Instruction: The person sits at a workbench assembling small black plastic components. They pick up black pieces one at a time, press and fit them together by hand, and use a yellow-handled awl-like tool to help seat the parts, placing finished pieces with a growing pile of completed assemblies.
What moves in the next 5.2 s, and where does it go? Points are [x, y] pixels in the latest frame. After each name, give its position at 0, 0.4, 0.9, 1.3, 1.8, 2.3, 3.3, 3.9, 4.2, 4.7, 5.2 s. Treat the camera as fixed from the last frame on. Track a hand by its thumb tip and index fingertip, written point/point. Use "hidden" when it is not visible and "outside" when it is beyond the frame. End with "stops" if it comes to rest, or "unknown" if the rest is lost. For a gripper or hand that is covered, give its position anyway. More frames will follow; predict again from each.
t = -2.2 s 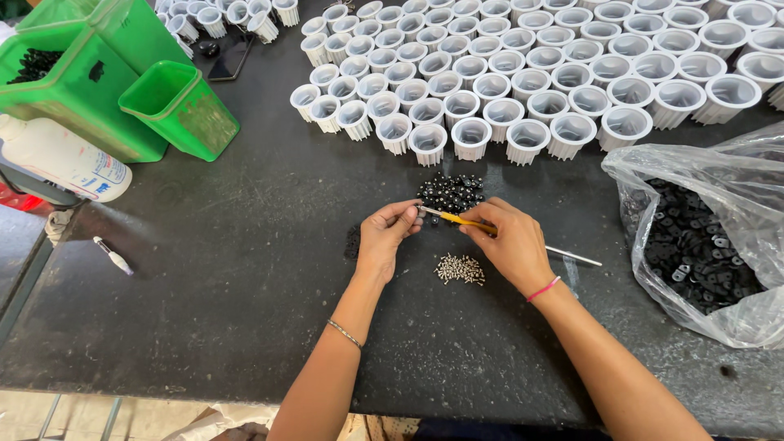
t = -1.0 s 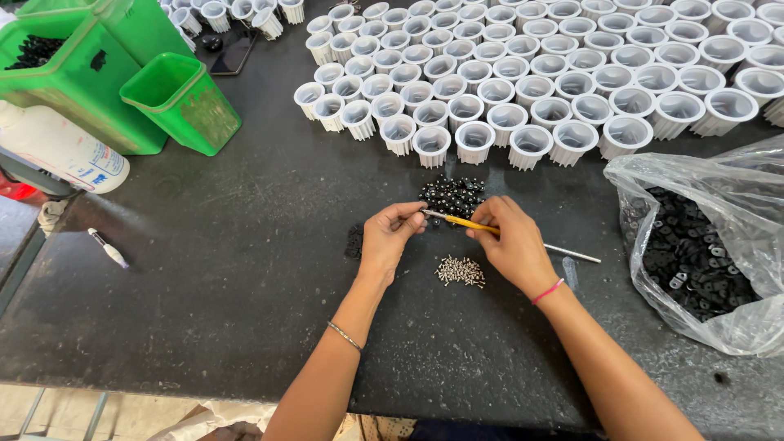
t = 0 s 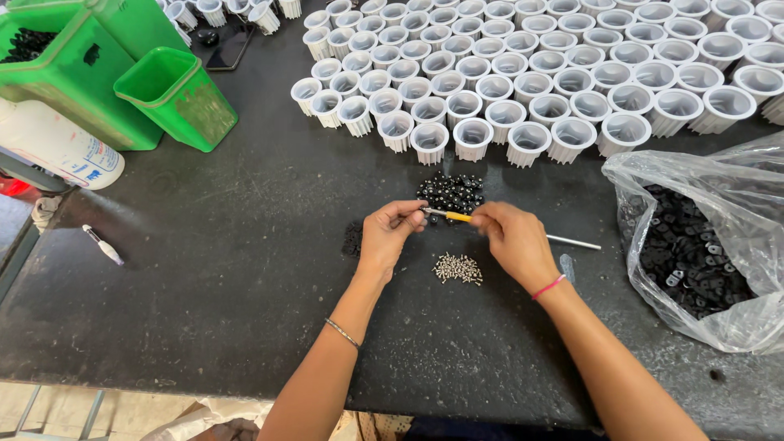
yellow-handled metal tool: [494, 224] [495, 225] [492, 228] [505, 221] [545, 221] [548, 221] [552, 228] stops
small black plastic piece: [423, 209] [424, 210] [425, 209] [424, 209] [414, 196] hidden hidden hidden hidden hidden hidden
small black plastic piece: hidden hidden hidden hidden hidden hidden [368, 229] [394, 216] [425, 218] [434, 225] [455, 234]
left hand: [421, 213]/[425, 203] [422, 217]/[425, 202] [422, 216]/[426, 203] [417, 212]/[425, 203] [399, 198]/[394, 171] [349, 207]/[346, 201] [366, 231]/[360, 223] [394, 210]/[386, 207] [421, 222]/[423, 210] [427, 230]/[431, 220] [449, 239]/[450, 231]
right hand: [479, 219]/[477, 213] [475, 226]/[483, 213] [470, 227]/[477, 216] [490, 210]/[490, 207] [521, 204]/[531, 200] [528, 204]/[541, 194] [481, 243]/[476, 235] [471, 258]/[465, 253] [473, 253]/[465, 249] [465, 252]/[463, 246] [473, 229]/[473, 224]

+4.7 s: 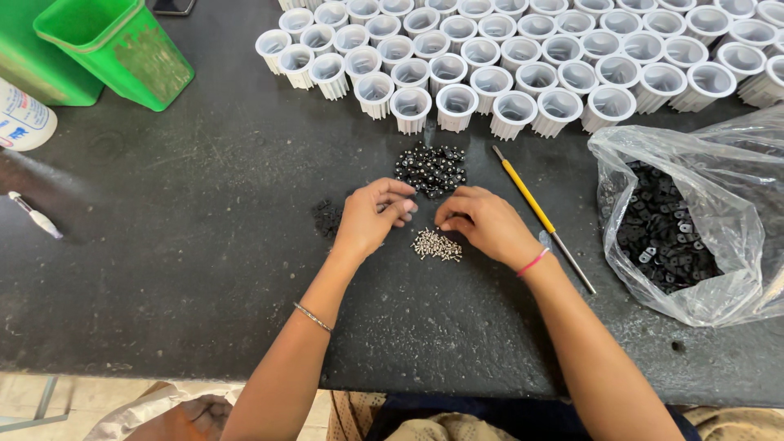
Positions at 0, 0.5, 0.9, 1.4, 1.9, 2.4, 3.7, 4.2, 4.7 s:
small black plastic piece: [413, 198] [435, 208] [432, 197] [434, 201] [438, 201] [441, 201] [400, 176] [391, 177] [410, 178]
left hand: [406, 204]/[410, 193] [429, 213]/[430, 205] [424, 202]/[426, 192] [430, 206]/[430, 198] [431, 209]/[434, 200] [434, 209]/[435, 200] [397, 181]/[405, 176] [392, 180]/[397, 177] [405, 184]/[412, 178]
right hand: [445, 227]/[443, 221] [454, 204]/[454, 198] [452, 198]/[449, 191] [445, 202]/[446, 195] [450, 201]/[442, 192] [454, 202]/[447, 194] [444, 219]/[444, 209] stops

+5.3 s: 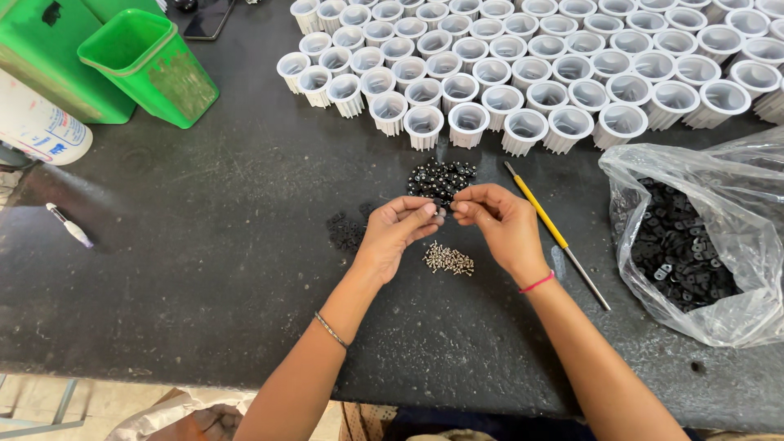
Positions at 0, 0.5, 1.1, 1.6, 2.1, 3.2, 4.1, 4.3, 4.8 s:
yellow-handled metal tool: [546, 220] [546, 220] [546, 220] [546, 220] [546, 220] [487, 226] stops
small black plastic piece: [437, 207] [445, 211] [448, 213] [451, 222] [450, 219] [412, 187] [416, 195] stops
tiny silver screw: [452, 203] [447, 215] [450, 216] [453, 222] hidden hidden hidden hidden hidden
left hand: [427, 207]/[432, 204] [434, 213]/[439, 208] [440, 220]/[444, 213] [445, 225]/[448, 220] [447, 225]/[451, 208] [404, 191]/[412, 179] [412, 199]/[418, 188] stops
right hand: [464, 206]/[460, 199] [453, 216]/[460, 209] [455, 222]/[461, 206] [458, 224]/[461, 218] [461, 215]/[456, 213] [454, 216]/[460, 203] [454, 220]/[459, 206] [454, 219]/[459, 206] [451, 221]/[467, 205]

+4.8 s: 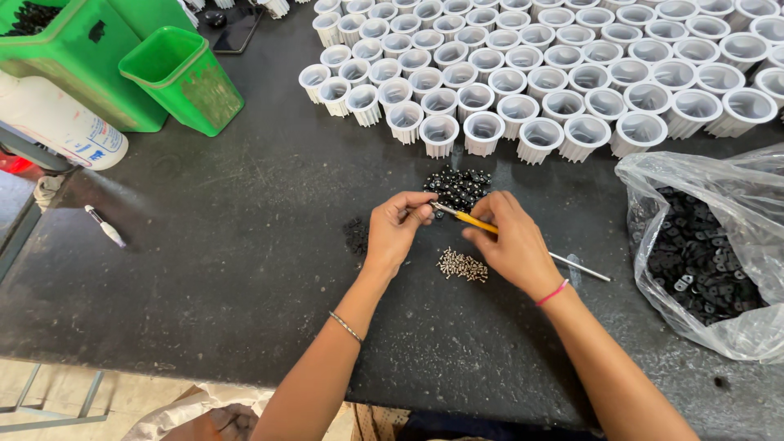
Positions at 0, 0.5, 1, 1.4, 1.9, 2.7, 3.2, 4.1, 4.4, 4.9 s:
yellow-handled metal tool: [501, 233] [500, 231] [496, 229] [496, 229] [493, 227] [495, 225] [496, 226] [528, 210] [544, 206] [548, 219]
small black plastic piece: [431, 203] [428, 202] [425, 201] [425, 199] [423, 200] [424, 201] [424, 200] [435, 181] [452, 189] hidden
left hand: [429, 207]/[434, 195] [426, 207]/[430, 196] [424, 205]/[428, 194] [424, 205]/[428, 194] [422, 205]/[426, 194] [423, 205]/[428, 194] [423, 205]/[427, 195] [427, 186]/[432, 174] [448, 190]/[456, 179] [349, 199]/[347, 188]
right hand: [465, 228]/[481, 212] [470, 225]/[479, 212] [466, 225]/[482, 214] [471, 222]/[478, 216] [472, 220]/[479, 211] [480, 217]/[478, 216] [480, 218]/[478, 215] [513, 202]/[516, 201] [526, 193]/[530, 193] [530, 201]/[542, 195]

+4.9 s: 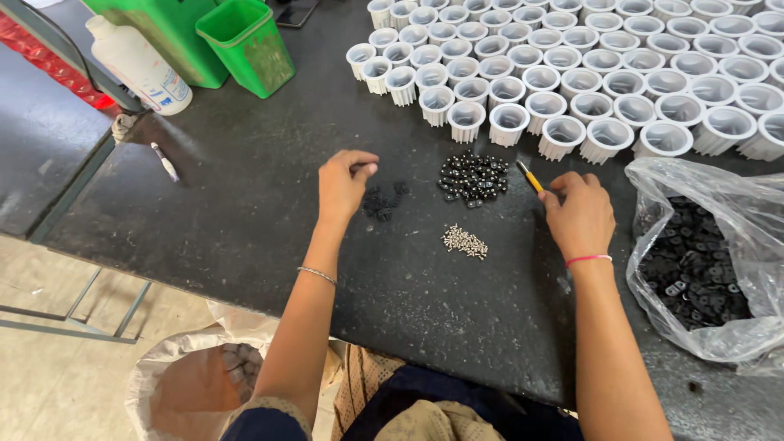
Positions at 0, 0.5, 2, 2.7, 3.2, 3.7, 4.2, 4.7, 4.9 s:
small black plastic piece: hidden [397, 188] [460, 201] [465, 207] [469, 209] [470, 203] [442, 185] stops
left hand: [373, 167]/[373, 157] [394, 192]/[402, 180] [455, 206]/[456, 199] [461, 212]/[459, 208] [462, 213]/[463, 206] [465, 208]/[466, 199] [432, 188]/[430, 186] [433, 184]/[438, 178] [434, 185]/[440, 180]
right hand: [543, 195]/[555, 191] [517, 196]/[522, 192] [474, 207]/[479, 199] [473, 207]/[480, 200] [483, 208]/[477, 202] [481, 204]/[478, 201] [462, 224]/[455, 216] [458, 232]/[456, 229] [459, 230]/[455, 225]

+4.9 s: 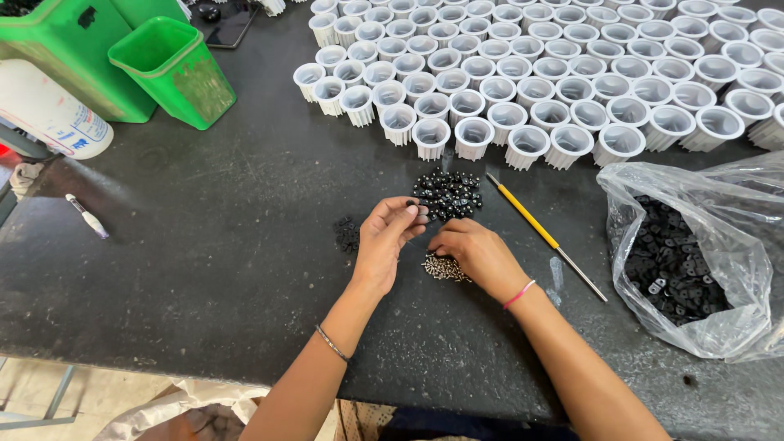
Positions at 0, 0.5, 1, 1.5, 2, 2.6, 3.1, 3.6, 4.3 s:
small black plastic piece: [415, 203] [416, 204] [416, 205] [419, 207] [438, 219] [444, 224] [446, 229] [449, 222] [411, 202]
left hand: [410, 210]/[414, 203] [413, 211]/[417, 204] [413, 211]/[419, 205] [415, 214]/[421, 206] [430, 223]/[435, 216] [439, 230]/[440, 226] [443, 238]/[441, 233] [445, 236]/[445, 213] [405, 205]/[414, 195]
right hand: [441, 253]/[436, 248] [443, 250]/[436, 244] [442, 251]/[436, 246] [447, 228]/[444, 218] [455, 222]/[453, 217] [452, 228]/[455, 221] [455, 232]/[450, 224] [461, 220]/[453, 215] [518, 212]/[527, 209]

